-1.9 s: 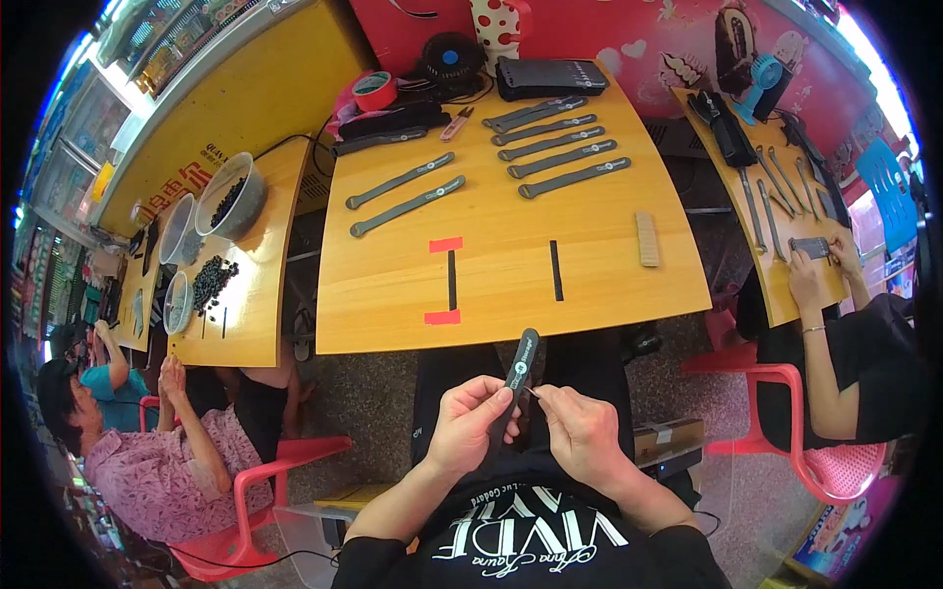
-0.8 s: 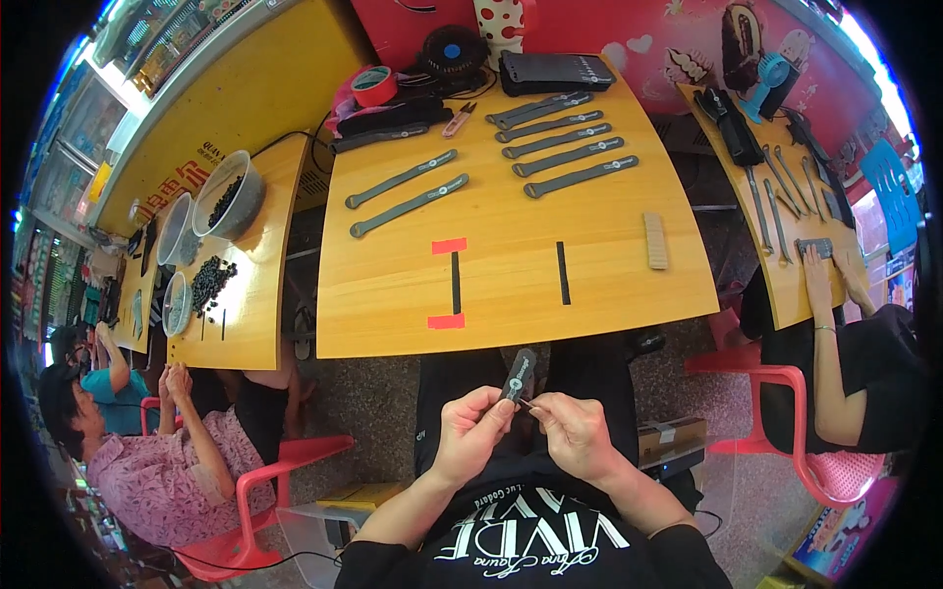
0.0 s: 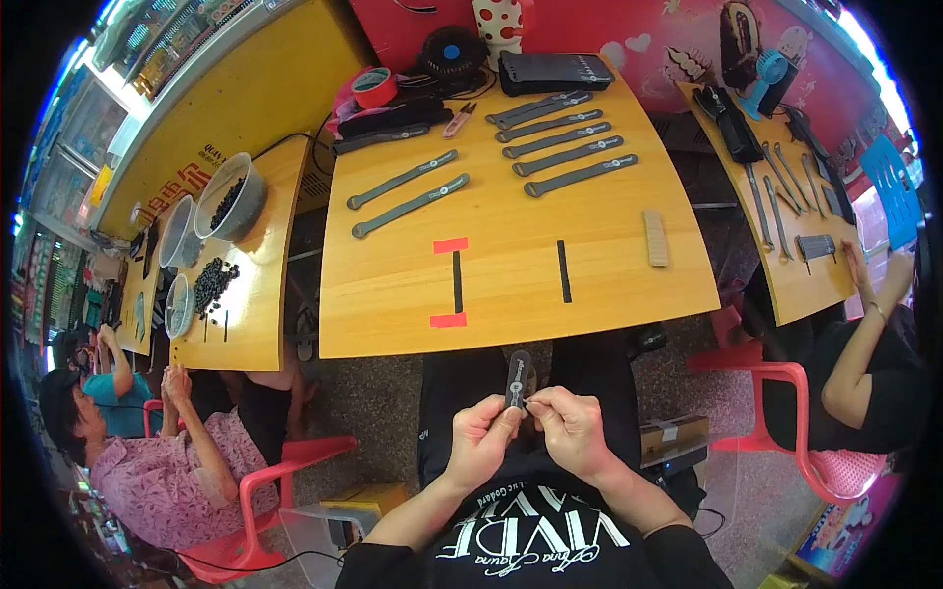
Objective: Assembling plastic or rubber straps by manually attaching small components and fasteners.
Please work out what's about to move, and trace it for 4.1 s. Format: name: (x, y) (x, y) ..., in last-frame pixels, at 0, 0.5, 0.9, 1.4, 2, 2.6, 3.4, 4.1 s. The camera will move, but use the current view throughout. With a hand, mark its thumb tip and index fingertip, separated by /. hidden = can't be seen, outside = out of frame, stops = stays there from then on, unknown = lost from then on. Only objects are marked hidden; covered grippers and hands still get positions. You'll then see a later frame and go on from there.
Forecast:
gray hook-and-loop strap with white logo: (516, 384) (514, 383) (520, 394) (500, 420) (502, 401) (504, 402) (506, 398) (508, 412)
small screwdriver with black grip: (530, 401) (526, 398) (527, 409) (681, 302) (533, 394) (534, 391) (527, 400) (526, 416)
left hand: (519, 412)/(524, 420) (511, 406)/(519, 416) (515, 410)/(517, 421) (501, 440)/(502, 452) (514, 419)/(514, 425) (518, 420)/(511, 429) (507, 405)/(514, 412) (516, 418)/(519, 428)
right hand: (534, 403)/(535, 406) (534, 400)/(539, 391) (532, 411)/(535, 409) (677, 323)/(674, 322) (543, 402)/(548, 403) (547, 398)/(549, 399) (542, 407)/(542, 408) (537, 422)/(535, 419)

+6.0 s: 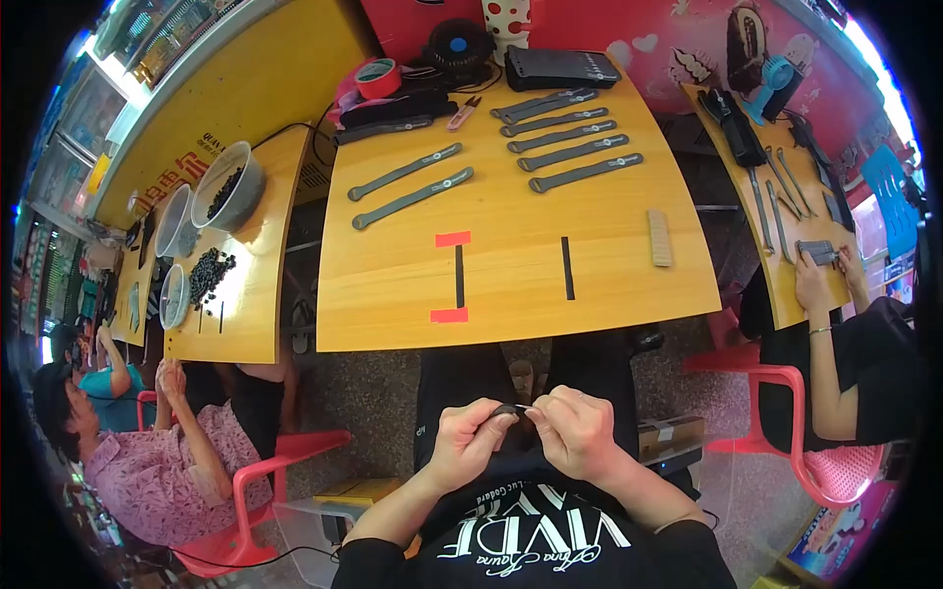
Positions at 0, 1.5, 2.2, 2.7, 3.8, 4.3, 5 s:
gray hook-and-loop strap with white logo: (502, 412) (489, 412) (501, 399) (505, 400) (512, 424) (519, 423) (515, 450)
left hand: (509, 416)/(513, 419) (489, 392)/(513, 404) (498, 401)/(508, 413) (508, 407)/(509, 417) (510, 423)/(512, 417) (514, 420)/(525, 408) (511, 444)/(521, 441)
right hand: (531, 411)/(541, 412) (528, 412)/(532, 412) (527, 414)/(531, 418) (516, 420)/(517, 421) (534, 414)/(539, 413) (525, 429)/(540, 424) (525, 449)/(544, 444)

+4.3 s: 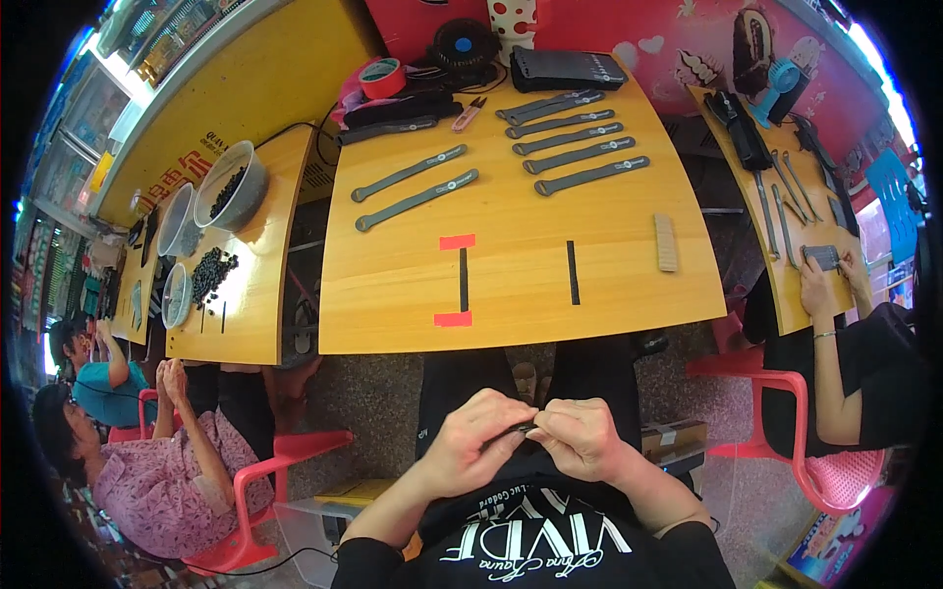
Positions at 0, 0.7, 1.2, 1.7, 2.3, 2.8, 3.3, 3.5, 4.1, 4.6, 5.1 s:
gray hook-and-loop strap with white logo: (523, 428) (519, 456) (504, 441) (506, 461) (496, 463) (534, 486) (575, 431) (579, 428) (580, 438) (505, 418) (505, 429)
gray hook-and-loop strap with white logo: hidden hidden hidden hidden (492, 418) (267, 399) (384, 254) (377, 268) (370, 280) stops
small screwdriver with black grip: hidden hidden (519, 446) hidden hidden hidden hidden hidden (669, 425) (574, 259) (476, 198)
left hand: (518, 425)/(529, 413) (515, 449)/(525, 446) (503, 424)/(508, 428) (483, 413)/(493, 412) (491, 419)/(504, 421) (228, 377)/(234, 372) (411, 235)/(411, 237) (423, 235)/(415, 223) (526, 457)/(541, 429) (467, 431)/(477, 427) (461, 438)/(471, 430)
right hand: (529, 434)/(544, 429) (529, 455)/(549, 450) (526, 435)/(510, 419) (514, 467)/(507, 455) (512, 470)/(510, 465) (625, 468)/(638, 472) (625, 445)/(631, 451) (629, 439)/(636, 445) (634, 438)/(640, 442) (578, 285)/(566, 260) (479, 197)/(468, 198)

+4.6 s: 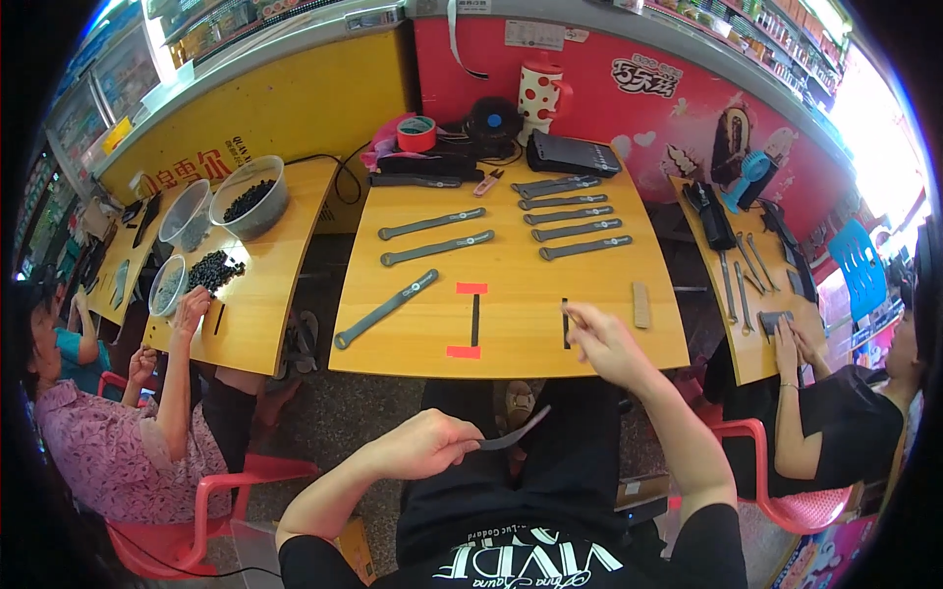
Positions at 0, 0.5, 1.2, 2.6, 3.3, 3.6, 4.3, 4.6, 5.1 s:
gray hook-and-loop strap with white logo: (505, 439) (503, 450) (533, 436) (528, 313) stops
small screwdriver with black grip: (569, 312) (489, 254) (501, 258) stops
left hand: (471, 448)/(479, 447) (463, 456)/(470, 451) (481, 444)/(497, 434) (473, 310)/(470, 305) (465, 318)/(459, 317) (467, 314)/(462, 316) (465, 311)/(459, 314) stops
right hand: (572, 332)/(563, 312) (493, 254)/(484, 253) (538, 365)/(521, 352) (592, 311)/(589, 306) stops

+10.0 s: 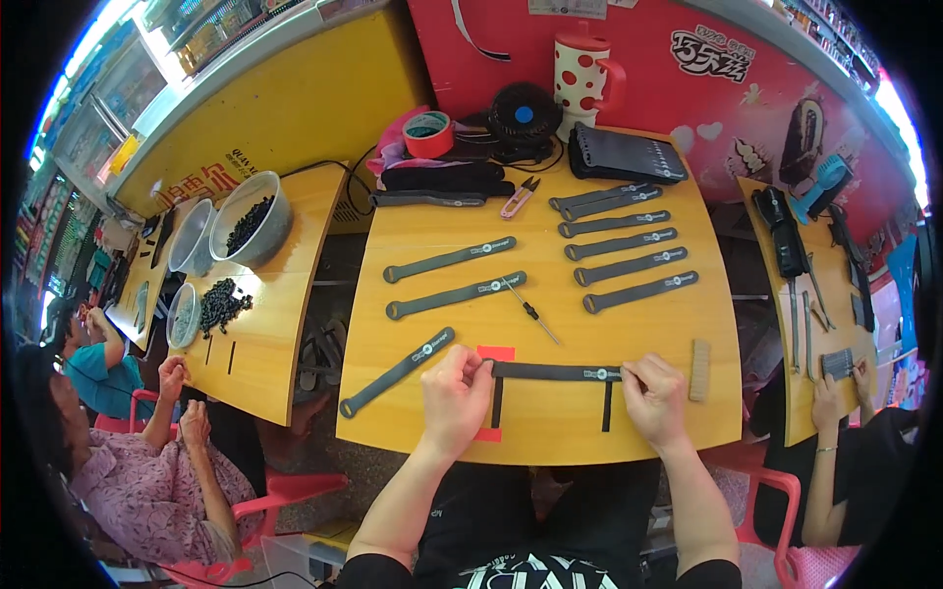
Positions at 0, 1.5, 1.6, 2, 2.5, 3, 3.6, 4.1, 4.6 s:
gray hook-and-loop strap with white logo: (554, 373) (547, 357) (545, 356) (549, 353) (552, 351) (553, 360) (557, 372) stops
gray hook-and-loop strap with white logo: (396, 373) (396, 373) (396, 373) (396, 373) (396, 373) (406, 352) (566, 481) (551, 459) (546, 460)
left hand: (490, 365)/(480, 368) (513, 397)/(500, 361) (515, 398)/(502, 361) (525, 403)/(511, 361) (505, 387)/(487, 351) (399, 370)/(388, 364) (539, 485)/(536, 478) (510, 469)/(508, 460) (493, 464)/(492, 455)
right hand: (630, 371)/(630, 370) (615, 361)/(623, 360) (613, 363)/(622, 361) (617, 358)/(624, 355) (632, 349)/(631, 346) (638, 357)/(637, 357) (604, 486)/(612, 477) (613, 470)/(616, 450) (632, 454)/(633, 454)

